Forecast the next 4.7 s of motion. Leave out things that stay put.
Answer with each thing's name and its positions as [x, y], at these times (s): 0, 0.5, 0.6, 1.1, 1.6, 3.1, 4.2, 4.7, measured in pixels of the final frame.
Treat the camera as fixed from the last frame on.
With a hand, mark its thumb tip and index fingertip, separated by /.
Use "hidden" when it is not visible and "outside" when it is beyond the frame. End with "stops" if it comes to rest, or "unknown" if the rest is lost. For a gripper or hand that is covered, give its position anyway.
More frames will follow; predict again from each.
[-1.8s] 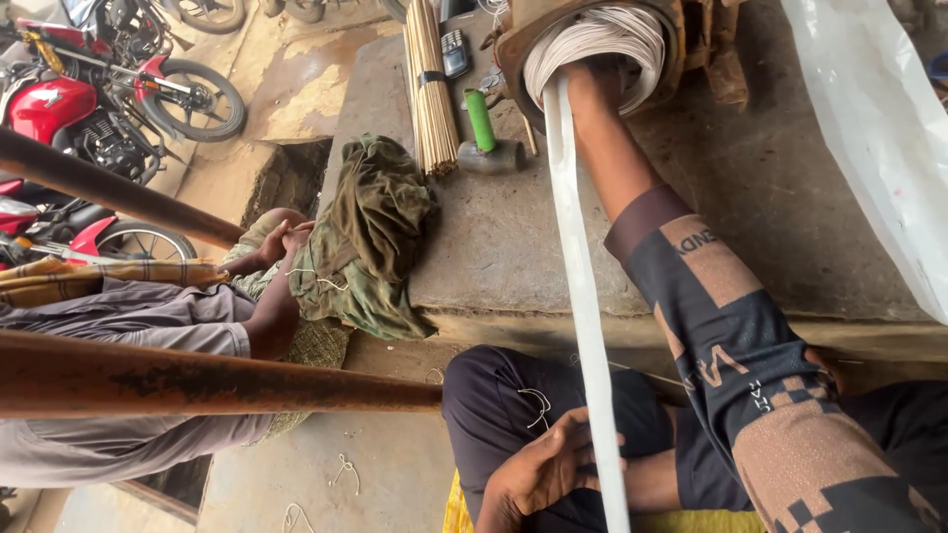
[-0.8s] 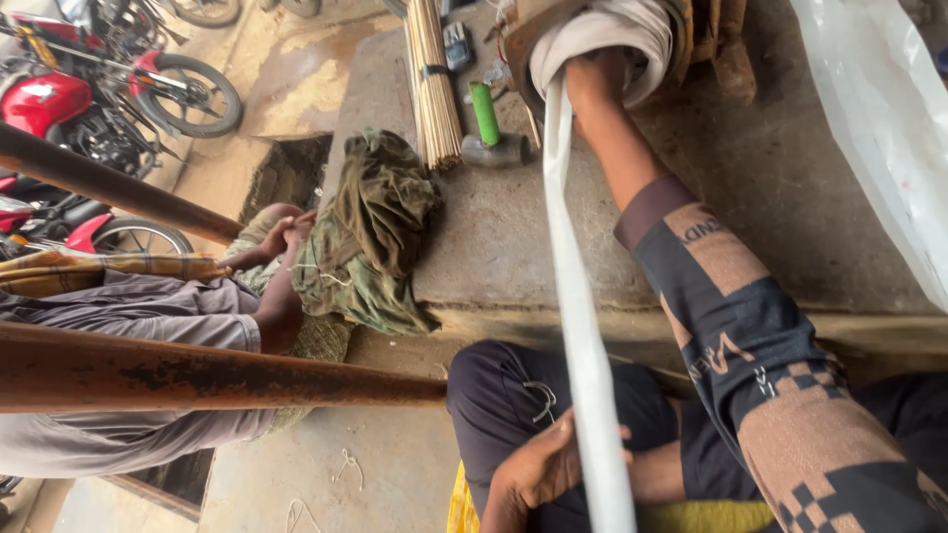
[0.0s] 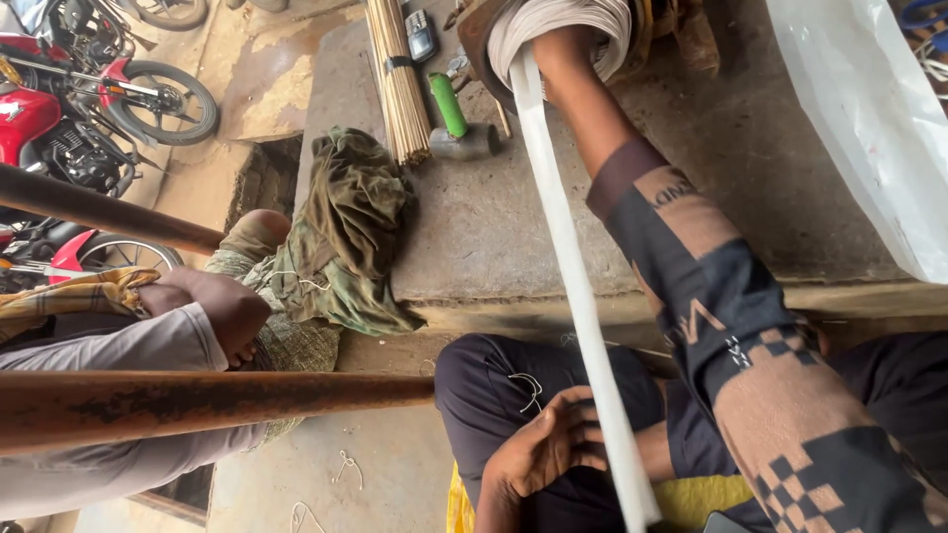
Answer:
white plastic insulation strip: [575, 281] [571, 258] [577, 231] [549, 192] [556, 213] stops
white plastic insulation strip: [862, 111] [862, 111] [862, 111] [862, 111] [887, 115] outside [765, 462] [708, 271]
left hand: [549, 407]/[596, 395] [549, 412]/[597, 398] [546, 412]/[592, 395] [552, 409]/[597, 390] [580, 429]/[608, 401] [890, 436]/[886, 377] [640, 313]/[643, 281] [633, 301]/[641, 283]
right hand: outside/[543, 3] [531, 89]/[528, 107] [523, 54]/[515, 74] [534, 77]/[535, 85] [885, 304]/outside outside [730, 233]/[681, 180] [632, 152]/[609, 117]

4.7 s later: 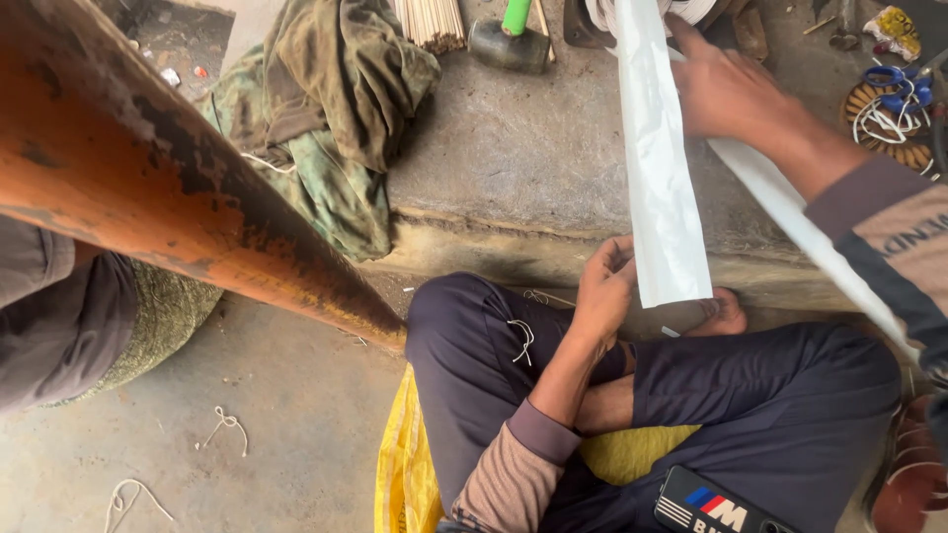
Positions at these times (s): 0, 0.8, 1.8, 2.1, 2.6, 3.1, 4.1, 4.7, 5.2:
white plastic insulation strip: [792, 219] [768, 188] [742, 294] [727, 308] [676, 316] [699, 262] [690, 251] [718, 240] [709, 222]
left hand: [642, 256]/[646, 241] [638, 251]/[642, 246] [641, 246]/[646, 244] [639, 247]/[646, 241] [635, 247]/[641, 244] [636, 245]/[641, 243] [623, 246]/[633, 246] [632, 252]/[638, 251] [637, 250]/[640, 253]
right hand: [668, 117]/[653, 78] [653, 84]/[650, 50] [695, 31]/[690, 14] [664, 24]/[678, 38] [638, 40]/[652, 22] [646, 21]/outside [655, 48]/[679, 11] [717, 121]/[679, 119] unknown

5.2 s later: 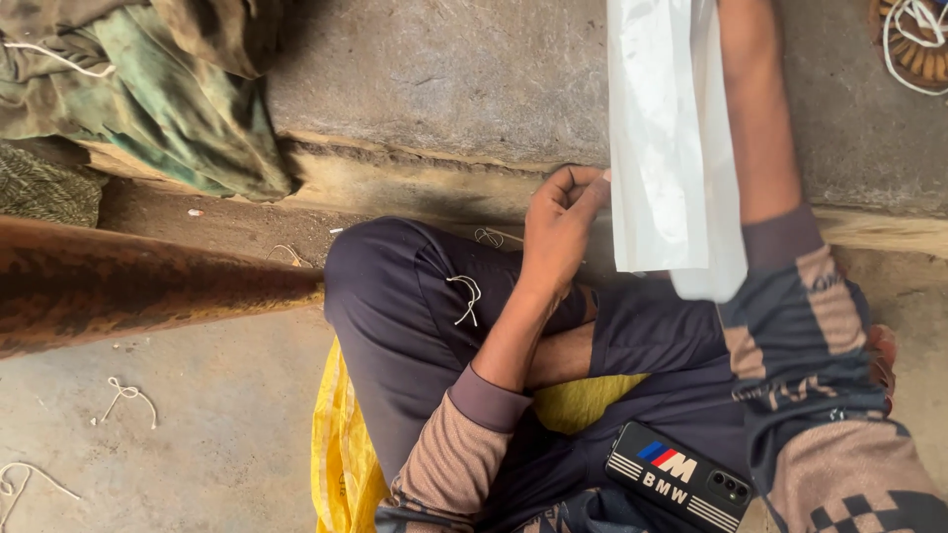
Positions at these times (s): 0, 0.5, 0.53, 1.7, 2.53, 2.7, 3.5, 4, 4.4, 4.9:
white plastic insulation strip: [652, 111] [652, 111] [652, 111] [652, 111] [671, 52] [659, 54] [620, 49] [633, 41] [645, 45] [625, 57]
white plastic insulation strip: [700, 146] [692, 123] [695, 127] [638, 44] [638, 44] [638, 44] [666, 79] [680, 74] [691, 60] [666, 63]
left hand: [606, 181]/[610, 184] [603, 171]/[611, 183] [602, 170]/[610, 182] [553, 347]/[556, 331] [658, 283]/[570, 122] [656, 281]/[568, 122] [639, 261]/[571, 167] [660, 260]/[600, 164] [668, 240]/[586, 138] [636, 236]/[572, 159]

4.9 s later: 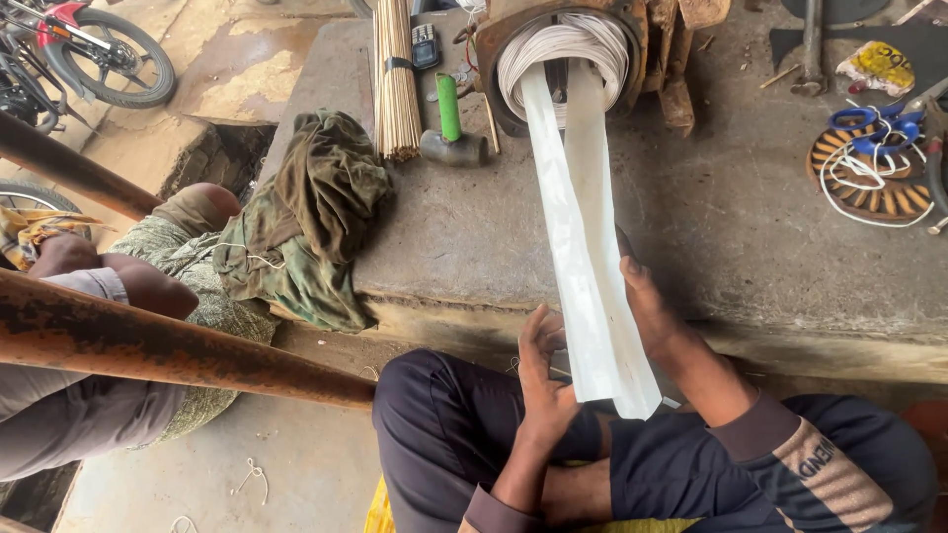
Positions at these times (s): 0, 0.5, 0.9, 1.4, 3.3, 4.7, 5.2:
white plastic insulation strip: [604, 237] [604, 239] [616, 233] [599, 248] [563, 244] [632, 235] [622, 244]
left hand: [606, 370]/[543, 308] [598, 361]/[546, 307] [585, 355]/[558, 314] [558, 351]/[541, 321] unknown
right hand: [627, 261]/[582, 239] [611, 279]/[583, 244] [626, 269]/[591, 269] [614, 267]/[584, 273] [566, 269]/[543, 270] [629, 282]/[594, 281] [618, 271]/[589, 273]

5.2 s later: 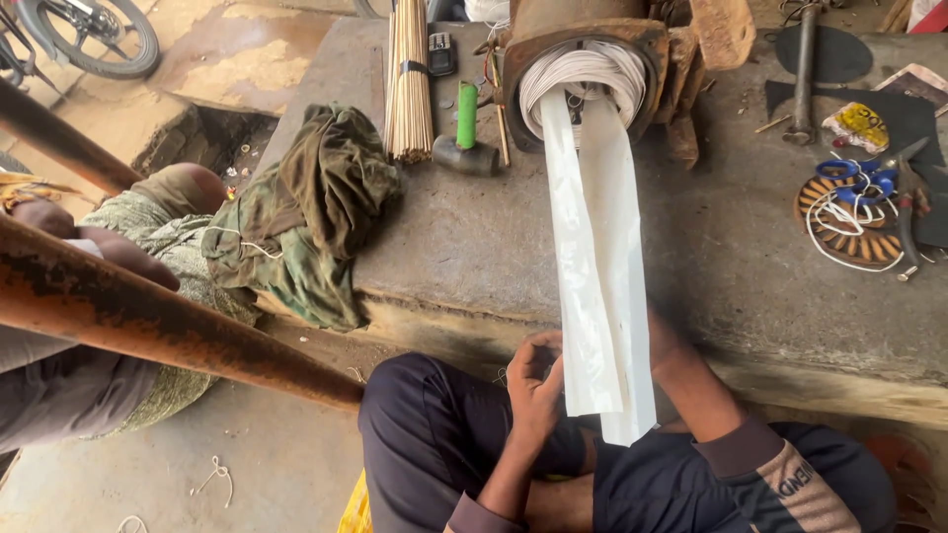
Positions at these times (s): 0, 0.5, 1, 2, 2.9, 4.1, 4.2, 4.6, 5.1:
white plastic insulation strip: [576, 252] [566, 252] [566, 260] [557, 255] [564, 259] stops
white plastic insulation strip: [621, 266] [602, 267] [593, 272] [600, 271] stops
left hand: [568, 356]/[564, 337] [548, 359]/[545, 340] [543, 359]/[542, 342] [546, 354]/[550, 346] [600, 428]/[587, 408] [593, 462]/[589, 459] [598, 462]/[596, 460] [577, 405]/[572, 385] [502, 347]/[484, 376]
right hand: [615, 292]/[587, 291] [593, 293]/[563, 289] [587, 289]/[556, 289] [589, 287]/[558, 281] [613, 473]/[601, 455] outside outside outside [613, 181]/[622, 187]

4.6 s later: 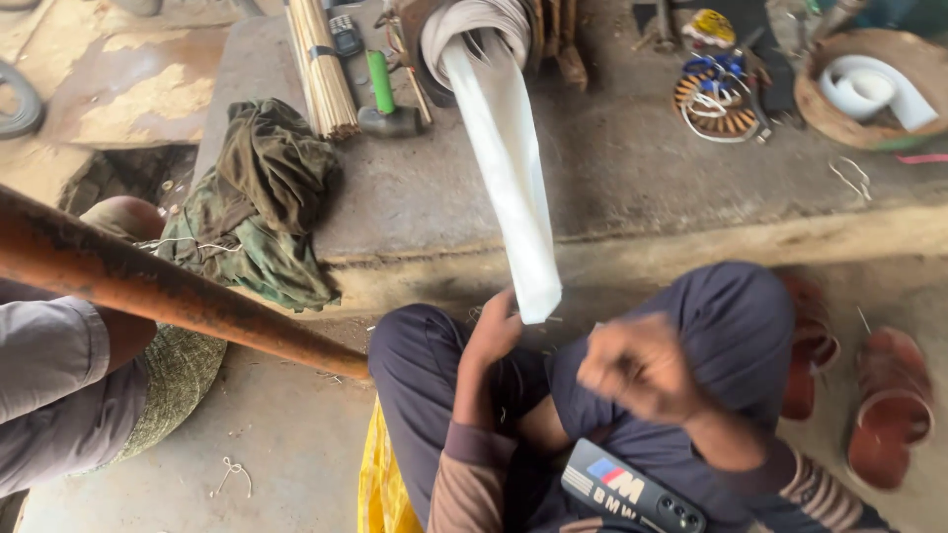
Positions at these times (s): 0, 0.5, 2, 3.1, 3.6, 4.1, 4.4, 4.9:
white plastic insulation strip: [496, 178] [496, 178] [469, 221] [458, 219] [442, 214] [436, 219] [437, 225] [425, 231]
left hand: [539, 309]/[532, 296] [464, 277]/[455, 305] [451, 146]/[449, 153] [446, 142]/[447, 152] [340, 65]/[316, 54] outside outside outside
right hand: [587, 367]/[603, 374] [522, 107]/[532, 112] [439, 75]/[451, 72] [437, 85]/[436, 75] [439, 88]/[439, 88] [428, 92]/[424, 88] [423, 82]/[419, 70] [416, 67]/[415, 60]

